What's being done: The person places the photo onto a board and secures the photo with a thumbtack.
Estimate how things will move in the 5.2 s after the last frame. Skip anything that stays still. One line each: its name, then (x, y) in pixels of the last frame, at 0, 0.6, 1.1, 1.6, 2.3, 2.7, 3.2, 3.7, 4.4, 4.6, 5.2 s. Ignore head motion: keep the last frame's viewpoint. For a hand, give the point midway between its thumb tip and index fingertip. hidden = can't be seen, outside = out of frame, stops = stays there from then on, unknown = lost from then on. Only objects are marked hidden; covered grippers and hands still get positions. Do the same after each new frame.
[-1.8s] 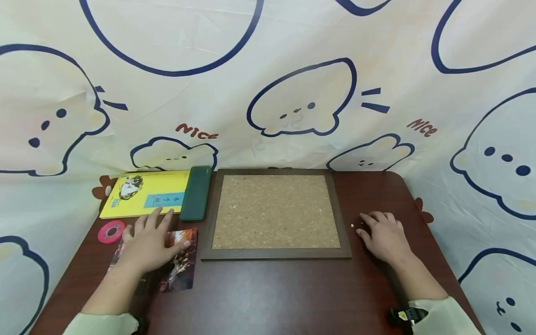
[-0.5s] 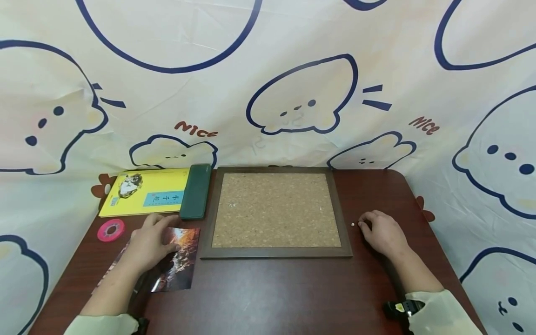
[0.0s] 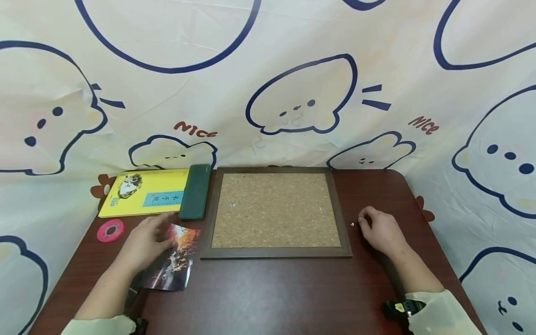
autumn forest photo: (171, 258) (171, 250) (180, 236) (195, 228) (216, 219) (224, 214) (233, 210) (241, 207) stops
small thumbtack: (359, 218) (349, 212) (341, 209) (332, 204) (315, 200) (306, 197) (297, 194) (288, 192) (276, 191) (273, 190) (260, 187)
left hand: (169, 228) (168, 225) (174, 211) (187, 206) (206, 197) (214, 194) (223, 191) (231, 189) (233, 191) stops
right hand: (355, 218) (345, 212) (337, 209) (327, 204) (310, 200) (300, 197) (292, 195) (282, 194) (271, 192) (269, 191) (255, 188)

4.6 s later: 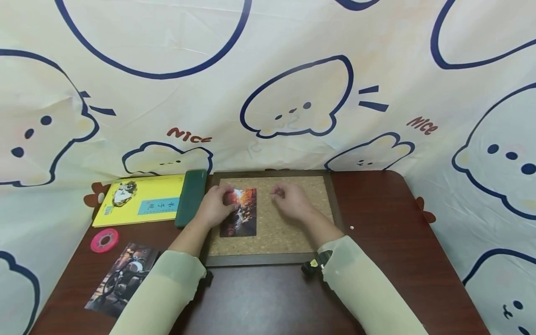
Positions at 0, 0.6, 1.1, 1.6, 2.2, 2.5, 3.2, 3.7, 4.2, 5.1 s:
small thumbtack: (271, 195) (257, 191) (248, 192) (245, 191) stops
right hand: (266, 195) (252, 193) (242, 193) (239, 192) (236, 192) (234, 192) (236, 192) (236, 190) (237, 193) (236, 196)

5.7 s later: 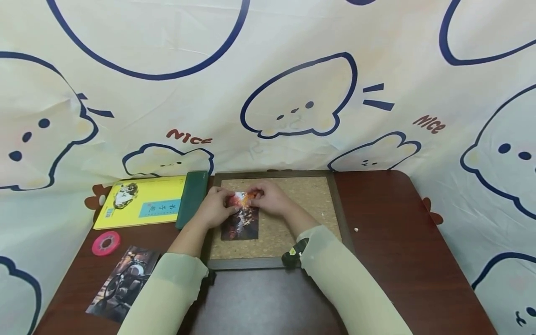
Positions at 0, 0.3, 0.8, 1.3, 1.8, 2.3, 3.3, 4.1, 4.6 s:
dark motorcycle photo: (124, 283) (124, 283) (124, 283) (124, 283) (124, 283) (124, 283) (124, 283) (124, 283) (128, 295)
left hand: (230, 202) (229, 201) (229, 202) (223, 207) (218, 218) (203, 223) (167, 237) (141, 251) (136, 257)
right hand: (242, 198) (251, 201) (264, 204) (279, 208) (296, 215) (311, 222) (341, 228) (352, 231) (351, 230)

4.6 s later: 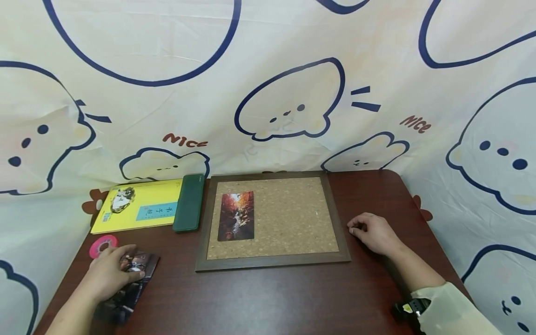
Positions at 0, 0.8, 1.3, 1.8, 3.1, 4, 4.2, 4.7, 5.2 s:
dark motorcycle photo: (127, 289) (131, 289) (139, 284) (142, 276) (180, 250) (214, 230) (221, 228) (237, 223) (249, 222)
small thumbtack: (349, 227) (350, 229) (349, 227) (348, 227) (341, 222) (330, 218) (327, 215) (319, 211) (311, 206)
left hand: (134, 259) (135, 264) (137, 256) (144, 250) (174, 229) (202, 216) (208, 215) (224, 212) (239, 209)
right hand: (344, 228) (347, 231) (345, 229) (344, 230) (336, 223) (324, 219) (323, 217) (315, 211) (306, 207)

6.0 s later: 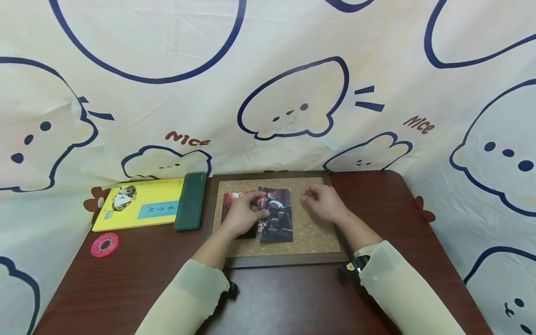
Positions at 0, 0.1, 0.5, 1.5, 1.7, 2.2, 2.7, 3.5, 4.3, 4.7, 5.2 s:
dark motorcycle photo: (275, 215) (277, 214) (284, 214) (291, 212) stops
small thumbtack: (302, 196) (301, 196) (297, 194) (291, 191) stops
left hand: (262, 203) (264, 203) (271, 203) (276, 202) stops
right hand: (297, 196) (296, 196) (292, 194) (285, 191) (285, 192) (284, 192) (282, 192) (282, 190) (285, 197) (284, 197) (289, 197)

